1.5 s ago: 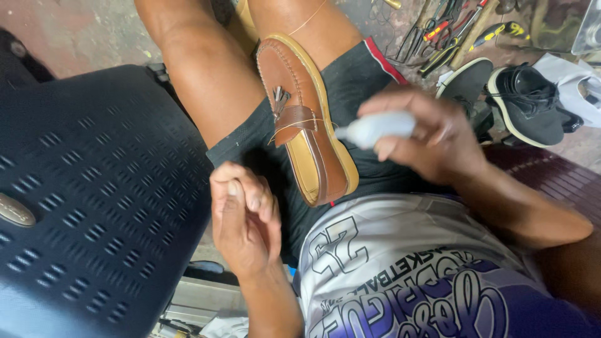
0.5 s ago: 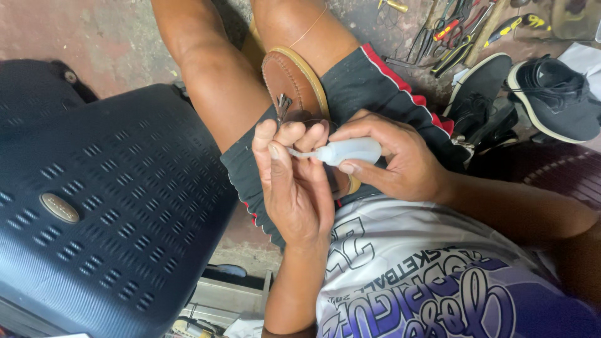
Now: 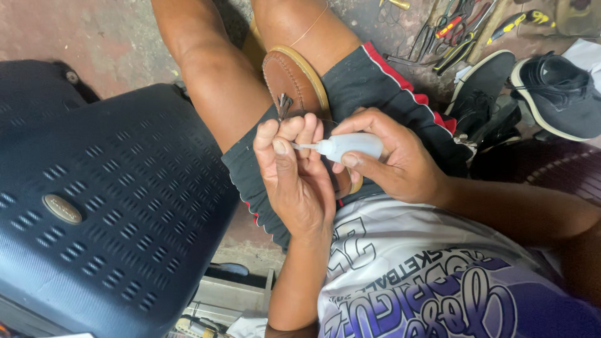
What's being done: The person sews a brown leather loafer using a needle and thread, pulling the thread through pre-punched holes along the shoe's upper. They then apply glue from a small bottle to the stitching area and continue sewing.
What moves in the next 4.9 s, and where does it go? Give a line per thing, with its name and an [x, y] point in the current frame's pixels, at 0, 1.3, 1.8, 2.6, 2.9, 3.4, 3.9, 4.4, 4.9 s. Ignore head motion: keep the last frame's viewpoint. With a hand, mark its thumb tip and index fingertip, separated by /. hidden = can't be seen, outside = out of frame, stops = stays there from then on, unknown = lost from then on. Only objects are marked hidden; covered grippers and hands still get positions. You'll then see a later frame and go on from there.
brown leather loafer: [299, 99] [299, 99] [299, 99] [299, 99] [299, 99] [299, 99] [307, 119] [303, 119] [317, 142]
small white glue bottle: [349, 146] [342, 155] [345, 154] [348, 153] [351, 152] [339, 168] [446, 39] [386, 79] [366, 110]
tan sewing thread: [309, 27] [309, 27] [309, 27] [309, 27] [309, 27] [309, 27] [309, 27] [304, 144] [312, 154]
left hand: [276, 147]/[272, 124] [271, 146]/[266, 125] [272, 143]/[266, 121] [276, 140]/[271, 121] [277, 141]/[275, 122] [276, 158]/[280, 145] [326, 153]/[303, 146] [316, 166]/[290, 121] [333, 185]/[306, 136]
right hand: [350, 159]/[339, 136] [337, 169]/[328, 145] [341, 168]/[330, 145] [342, 167]/[334, 142] [343, 164]/[337, 140] [336, 179]/[321, 165] [447, 48]/[437, 34] [379, 97]/[376, 62] [347, 131]/[355, 89]

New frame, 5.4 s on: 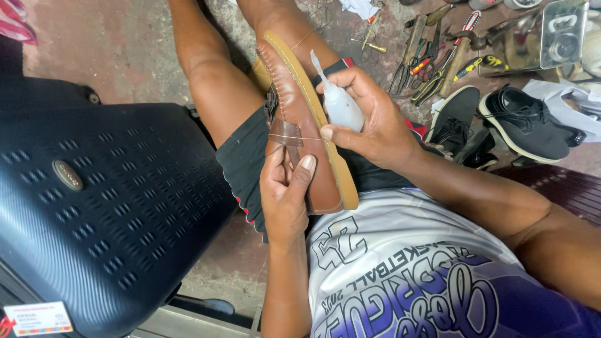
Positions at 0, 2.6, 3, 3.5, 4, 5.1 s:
brown leather loafer: [305, 127] [272, 42] [268, 48] [247, 35] [246, 55] [242, 52]
tan sewing thread: [302, 138] [274, 64] [265, 65] [252, 67] [249, 82] [247, 70]
left hand: [311, 160]/[297, 124] [272, 93]/[269, 80] [260, 63]/[233, 35] [245, 77]/[226, 58] [234, 103]/[239, 86] [234, 107]/[258, 91]
right hand: [325, 132]/[327, 88] [443, 15]/outside [446, 45]/[453, 38] [425, 99]/[422, 102] [398, 107]/[400, 106] [353, 42]/[352, 38]

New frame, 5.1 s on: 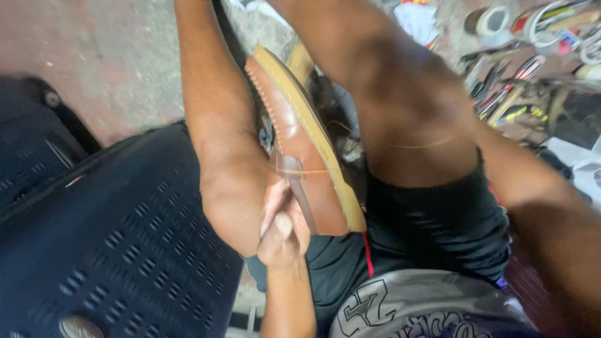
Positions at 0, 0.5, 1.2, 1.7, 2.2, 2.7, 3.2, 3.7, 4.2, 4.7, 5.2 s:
brown leather loafer: [302, 146] [383, 205] [388, 223] [387, 209] [384, 210] [389, 214] [390, 211] [393, 213] [393, 214] [396, 215] [391, 212]
small piece of red sandpaper: hidden [506, 176] [428, 209] [424, 213] [424, 213] [450, 216] [430, 212] [432, 227] [440, 212] [433, 224] [433, 219]
tan sewing thread: [305, 172] [377, 215] [371, 235] [365, 222] [365, 223] [367, 228] [370, 225] [374, 226] [375, 227] [377, 229] [372, 224]
left hand: [281, 223]/[299, 167] [369, 249]/[363, 195] [400, 237]/[387, 200] [398, 226]/[387, 194] [399, 225]/[387, 193] [400, 229]/[386, 190] [404, 228]/[389, 193] [411, 230]/[394, 192] [410, 234]/[394, 195] [417, 231]/[402, 197] [411, 229]/[395, 193]
right hand: [396, 50]/[395, 42] [505, 176]/[506, 161] [424, 214]/[432, 204] [417, 212]/[426, 207] [415, 210]/[429, 205] [454, 218]/[463, 210] [417, 212]/[436, 208] [424, 218]/[444, 214] [431, 214]/[447, 210] stops

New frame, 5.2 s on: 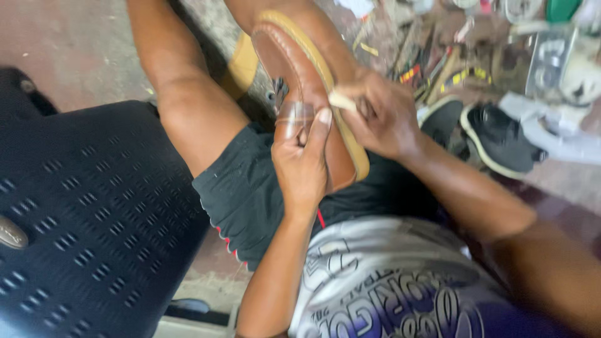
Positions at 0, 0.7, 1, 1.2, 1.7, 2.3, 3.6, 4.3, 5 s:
brown leather loafer: [308, 103] [257, 158] [255, 167] [260, 160] [311, 125] [317, 120] [319, 119] [320, 120] [323, 124]
small piece of red sandpaper: [342, 100] [372, 95] [356, 113] [352, 131] [345, 136] [343, 129] [353, 123] [351, 116] [351, 123]
tan sewing thread: [294, 118] [239, 164] [237, 172] [243, 165] [297, 142] [301, 142] stops
left hand: [325, 114]/[310, 89] [262, 175]/[265, 139] [262, 184]/[268, 154] [271, 177]/[275, 147] [323, 148]/[319, 119] [328, 145]/[322, 118] [330, 143]/[321, 115] [333, 143]/[324, 116] [334, 140]/[326, 115]
right hand: [340, 97]/[348, 85] [364, 102]/[365, 93] [362, 129]/[363, 113] [353, 136]/[362, 127] [349, 138]/[350, 131] [349, 129]/[346, 126] [348, 125]/[358, 121] [351, 117]/[360, 115] [343, 120]/[355, 118]

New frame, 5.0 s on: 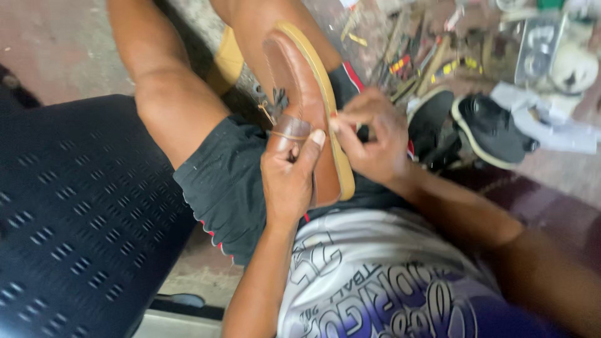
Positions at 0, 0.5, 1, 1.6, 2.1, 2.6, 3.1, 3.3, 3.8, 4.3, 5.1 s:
brown leather loafer: [308, 117] [306, 112] [293, 127] [284, 124] [314, 128] [274, 162] [244, 156] [263, 148] [245, 162] [279, 152] [290, 124]
small piece of red sandpaper: [336, 115] [336, 108] [387, 39] hidden hidden hidden hidden hidden hidden hidden hidden
tan sewing thread: [291, 137] [289, 134] [272, 143] [260, 141] [284, 163] [268, 60] [261, 59] [282, 89] [331, 125] [330, 140] [345, 91]
left hand: [320, 134]/[312, 109] [318, 136]/[311, 109] [297, 144]/[292, 114] [287, 151]/[289, 119] [300, 189]/[303, 165] [286, 205]/[273, 176] [275, 174]/[276, 171] [291, 172]/[283, 174] [263, 177]/[253, 159] [269, 151]/[265, 131] [293, 125]/[289, 115]
right hand: [328, 113]/[339, 110] [331, 114]/[345, 107] [380, 41]/[389, 34] [307, 141]/[322, 125] [419, 48]/[320, 53] [351, 153]/[315, 120] [343, 138]/[318, 104] [309, 146]/[295, 113] [455, 88]/[452, 86] [393, 64]/[398, 54] [353, 39]/[362, 20]

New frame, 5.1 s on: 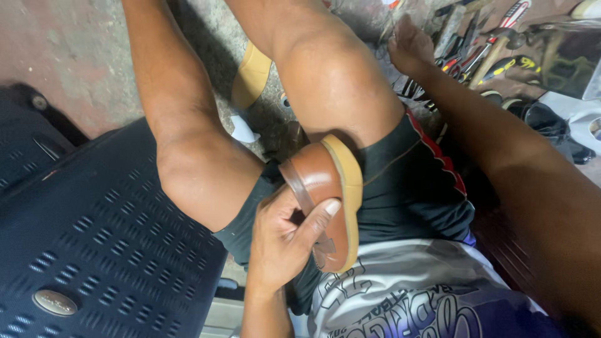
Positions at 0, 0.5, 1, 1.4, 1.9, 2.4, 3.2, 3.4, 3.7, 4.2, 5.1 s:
brown leather loafer: [329, 199] [352, 197] [354, 197] [354, 197] [354, 198] [356, 200] [351, 198] [349, 198] [348, 197] [344, 199] [356, 191]
tan sewing thread: [390, 165] [402, 157] [379, 164] [404, 156] hidden hidden hidden hidden hidden hidden hidden
small metal blade: hidden [417, 131] [391, 165] [384, 166] [383, 170] [390, 164] [382, 164] hidden hidden hidden hidden
left hand: [332, 203]/[327, 187] [365, 188]/[357, 172] [360, 178]/[357, 166] [361, 181]/[357, 169] [359, 185]/[355, 175] [363, 182]/[354, 187] [360, 186]/[348, 171] [360, 186]/[348, 170] [357, 184]/[345, 168] [355, 183]/[341, 166] [353, 182]/[352, 182]
right hand: [387, 32]/[398, 10] [435, 141]/[423, 130] [406, 172]/[393, 160] [409, 181]/[392, 165] [415, 181]/[390, 163] [424, 182]/[397, 165] [409, 173]/[397, 168] [404, 172]/[400, 170] [400, 167]/[395, 166] [385, 171]/[383, 167] unknown

